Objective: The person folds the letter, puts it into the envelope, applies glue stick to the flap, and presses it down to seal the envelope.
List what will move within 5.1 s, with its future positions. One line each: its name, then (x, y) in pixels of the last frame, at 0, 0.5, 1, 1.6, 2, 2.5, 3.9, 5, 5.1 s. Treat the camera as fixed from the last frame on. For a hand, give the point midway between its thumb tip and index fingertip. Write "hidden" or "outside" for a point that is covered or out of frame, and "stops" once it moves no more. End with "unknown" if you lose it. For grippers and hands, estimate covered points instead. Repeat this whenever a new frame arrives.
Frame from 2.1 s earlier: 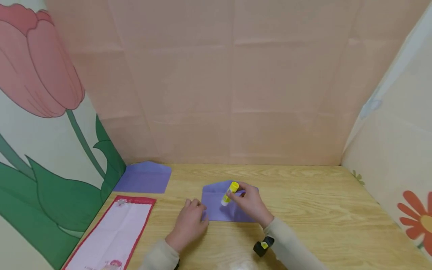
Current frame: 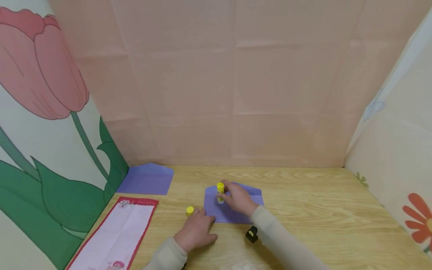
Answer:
yellow glue stick: (221, 194) (230, 194) (239, 195) (251, 195) (257, 193) (263, 192) (249, 191) (247, 199) (245, 200)
left hand: (223, 229) (224, 229) (224, 229) (224, 229) (223, 229) (223, 228) (215, 213) (199, 212) (201, 210)
right hand: (226, 191) (235, 193) (245, 195) (257, 191) (263, 191) (269, 189) (259, 192) (255, 199) (254, 200)

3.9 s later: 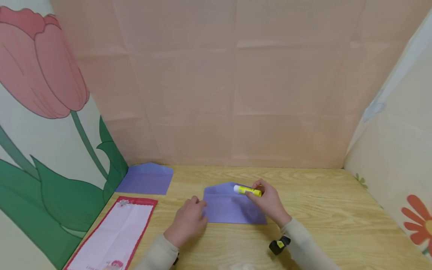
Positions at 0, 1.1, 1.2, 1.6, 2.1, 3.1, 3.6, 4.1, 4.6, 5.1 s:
yellow glue stick: (248, 191) (246, 199) (244, 200) (236, 207) (231, 212) (229, 214) (229, 214) (236, 219) (260, 202) (278, 195)
yellow glue stick cap: hidden (190, 210) (191, 208) (206, 206) (214, 206) (219, 210) (219, 210) (228, 209) (260, 192) (281, 188)
left hand: (214, 213) (198, 212) (200, 210) (213, 207) (222, 206) (226, 210) (228, 211) (230, 211) (215, 206) (216, 202)
right hand: (258, 192) (254, 200) (253, 200) (243, 208) (238, 214) (237, 217) (236, 216) (241, 223) (267, 202) (285, 196)

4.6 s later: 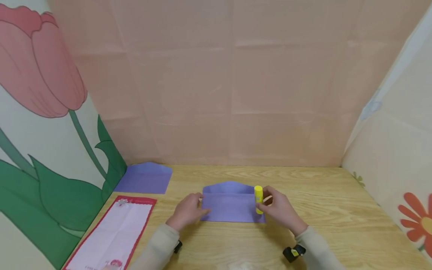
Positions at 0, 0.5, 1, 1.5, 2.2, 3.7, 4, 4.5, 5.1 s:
yellow glue stick: (259, 200) (277, 194) stops
yellow glue stick cap: (259, 191) (279, 187) stops
left hand: (214, 205) (216, 201) (217, 199) (218, 199) (219, 202) (232, 212) (228, 211) (219, 208) (227, 211)
right hand: (266, 200) (284, 195) (287, 193) (288, 193) (270, 207) (236, 209) (245, 209) (259, 206) (255, 207)

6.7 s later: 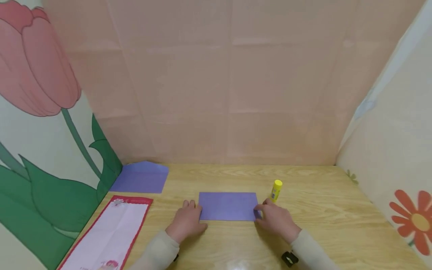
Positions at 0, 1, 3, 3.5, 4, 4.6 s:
purple envelope: (229, 206) (227, 195) (227, 178) stops
left hand: (211, 220) (215, 218) (187, 208) (138, 212) unknown

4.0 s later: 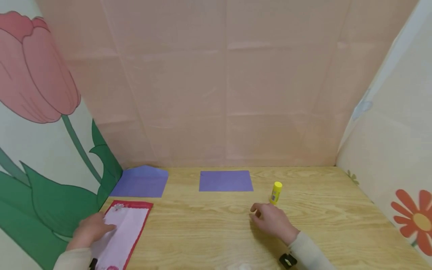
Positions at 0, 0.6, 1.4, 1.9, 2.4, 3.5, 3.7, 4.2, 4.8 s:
red-bordered letter paper: (114, 237) (114, 237) (114, 237) (120, 238) (135, 238) (193, 226) (202, 223) (216, 219) (222, 212)
right hand: (259, 216) (259, 217) (258, 217) (258, 217) (258, 217) (248, 219) (244, 219) (243, 213) (249, 204)

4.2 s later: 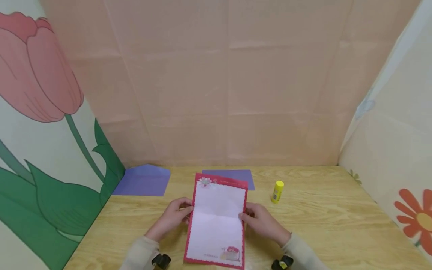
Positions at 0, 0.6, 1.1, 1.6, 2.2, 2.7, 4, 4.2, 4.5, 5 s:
red-bordered letter paper: (217, 218) (223, 211) (227, 227) (228, 227) (228, 224) (227, 226) (231, 223) (232, 226) (236, 233) (229, 226)
left hand: (202, 208) (207, 209) (208, 209) (211, 208) (211, 207) (215, 208) (222, 209) (225, 213) (229, 218) (224, 210)
right hand: (245, 212) (251, 203) (253, 206) (253, 204) (251, 198) (245, 205) (241, 207) (239, 207) (239, 207) (240, 212)

